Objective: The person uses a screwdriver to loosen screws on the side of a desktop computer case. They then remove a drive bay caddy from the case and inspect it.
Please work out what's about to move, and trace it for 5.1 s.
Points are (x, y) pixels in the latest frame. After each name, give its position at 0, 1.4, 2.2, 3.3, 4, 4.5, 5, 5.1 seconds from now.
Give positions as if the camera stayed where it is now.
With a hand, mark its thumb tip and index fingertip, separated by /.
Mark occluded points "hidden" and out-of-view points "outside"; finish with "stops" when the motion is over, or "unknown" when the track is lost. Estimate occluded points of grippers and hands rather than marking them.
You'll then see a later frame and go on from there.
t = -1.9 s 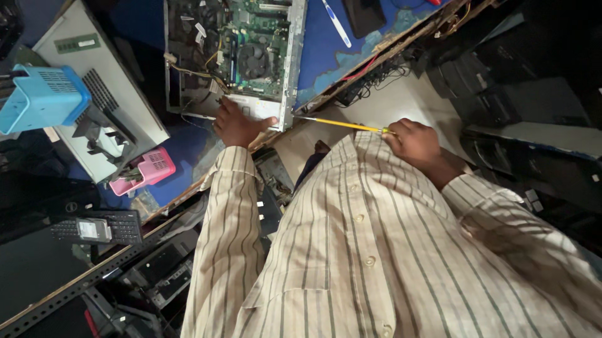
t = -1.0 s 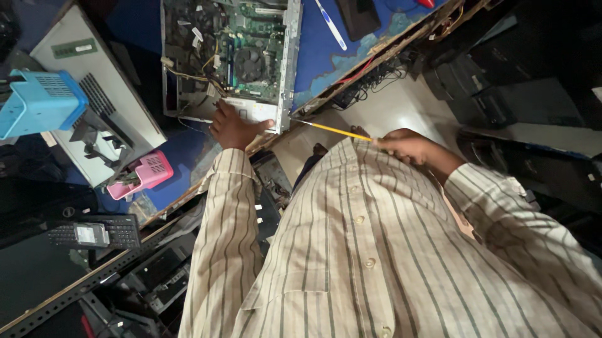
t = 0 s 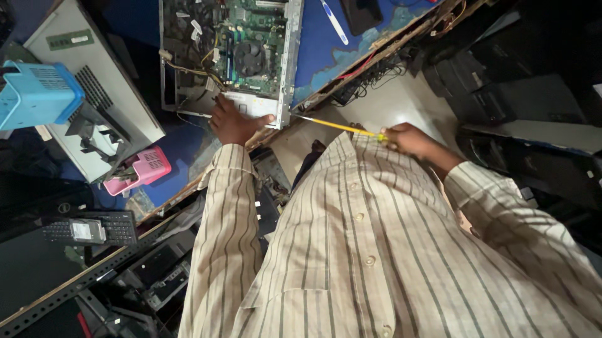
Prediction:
yellow screwdriver: (342, 128) (344, 126) (349, 90) (219, 64) (213, 82) (214, 91) stops
left hand: (273, 120)/(216, 94) (273, 118)/(217, 95) (284, 151)/(262, 141) (243, 104)/(236, 80) (236, 90)/(225, 69) (236, 89)/(221, 67) (234, 88)/(220, 69) (233, 89)/(221, 71)
right hand: (380, 133)/(385, 145) (377, 133)/(381, 140) (379, 124)/(388, 125) (253, 85)/(262, 81) (247, 89)/(252, 85) stops

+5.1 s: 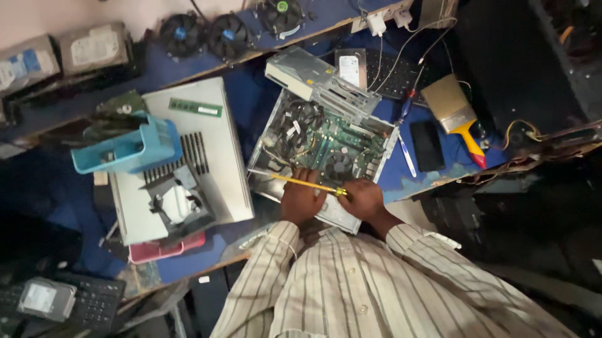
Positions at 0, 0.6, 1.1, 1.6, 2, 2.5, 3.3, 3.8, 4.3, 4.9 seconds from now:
yellow screwdriver: (303, 183) (303, 176) (302, 180) (302, 181) (301, 178) (305, 165) (335, 172) (383, 122) (395, 141) hidden
open desktop computer case: (324, 154) (324, 154) (324, 154) (324, 154) (324, 154) (321, 154) (341, 160) stops
metal drive bay caddy: (322, 84) (322, 84) (322, 84) (322, 84) (322, 84) (318, 85) (301, 103) (299, 104) stops
left hand: (325, 191)/(316, 173) (323, 190)/(314, 180) (322, 189)/(311, 175) (319, 188)/(310, 174) (319, 188)/(311, 178) (309, 195)/(298, 187) (357, 215)/(346, 208) (344, 220)/(335, 210) (283, 246)/(273, 244) (172, 240)/(163, 248)
right hand: (337, 195)/(344, 193) (338, 196)/(343, 191) (336, 196)/(343, 192) (336, 196)/(342, 192) (336, 194)/(340, 190) (339, 192)/(348, 188) (379, 173)/(381, 165) (403, 168)/(404, 164) (409, 174)/(413, 171) (406, 175)/(412, 169)

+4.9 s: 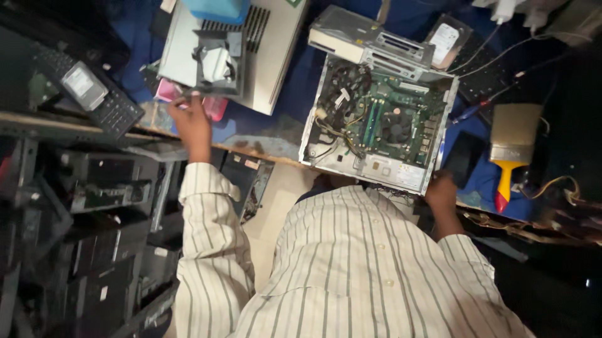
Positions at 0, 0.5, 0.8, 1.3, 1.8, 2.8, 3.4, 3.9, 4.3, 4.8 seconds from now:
black plastic fan shroud: (218, 64) (220, 69) (231, 84) (377, 136) (399, 128) (404, 129) stops
left hand: (196, 93)/(185, 96) (195, 92)/(193, 85) (206, 112)/(204, 98) (347, 145)/(347, 136) (373, 149)/(370, 138) (381, 151)/(374, 127) (387, 158)/(377, 133) (389, 158)/(379, 132) (389, 157)/(379, 132) (389, 159)/(377, 140)
right hand: (425, 175)/(434, 174) (428, 193)/(437, 191) (435, 196)/(447, 194) (396, 164)/(406, 154) (420, 151)/(433, 139) (427, 146)/(438, 132) (426, 147)/(437, 133) (426, 148)/(439, 134) (425, 148)/(438, 134) (423, 151)/(438, 141)

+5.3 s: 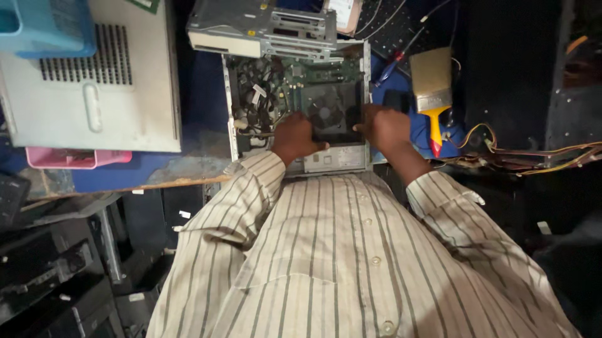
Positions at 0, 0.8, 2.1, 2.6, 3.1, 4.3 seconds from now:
left hand: (328, 150)/(307, 134) (314, 125)/(305, 123) (314, 112)/(304, 115) (309, 110)/(303, 113) (311, 108)/(308, 109) (310, 120)/(305, 103)
right hand: (355, 129)/(366, 113) (345, 113)/(361, 97) (344, 116)/(365, 94) (345, 115)/(364, 97) (344, 114)/(362, 97) (343, 120)/(364, 100)

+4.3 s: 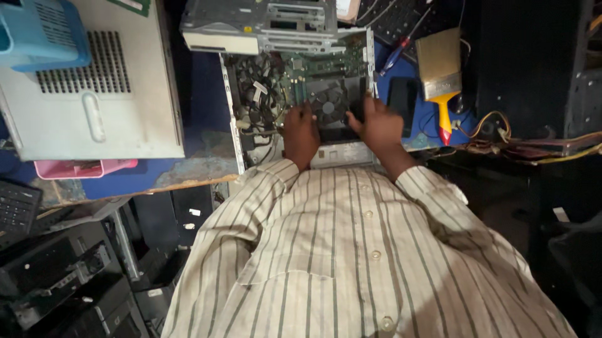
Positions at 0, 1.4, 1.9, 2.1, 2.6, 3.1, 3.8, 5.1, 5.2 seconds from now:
left hand: (314, 119)/(308, 101) (315, 113)/(307, 110) (289, 154)/(292, 143) (275, 156)/(277, 145) (268, 159)/(269, 146) (264, 157)/(266, 145) (257, 158)/(261, 146) stops
right hand: (348, 116)/(369, 94) (348, 117)/(367, 94) (374, 140)/(382, 127) (371, 138)/(378, 131) (370, 133)/(377, 130) (364, 138)/(374, 135) (359, 141)/(372, 137) stops

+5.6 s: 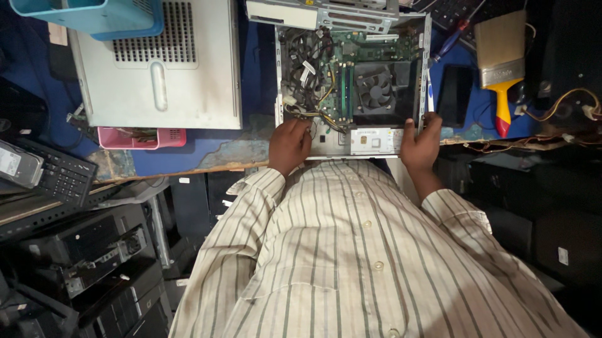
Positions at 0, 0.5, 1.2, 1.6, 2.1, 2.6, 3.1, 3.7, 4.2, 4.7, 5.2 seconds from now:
metal drive bay caddy: (322, 13) (322, 13) (322, 13) (322, 13) (322, 13) (322, 13) (322, 13) (322, 13) (314, 8) (304, 13) (308, 14)
left hand: (306, 133)/(310, 126) (307, 133)/(309, 126) (307, 135)/(311, 127) (308, 136)/(311, 127) (305, 136)/(309, 127) (306, 136)/(309, 128) (306, 137)/(310, 126) (309, 26)/(313, 27) (301, 17)/(300, 19) (293, 41)/(295, 37) (298, 36)/(296, 31)

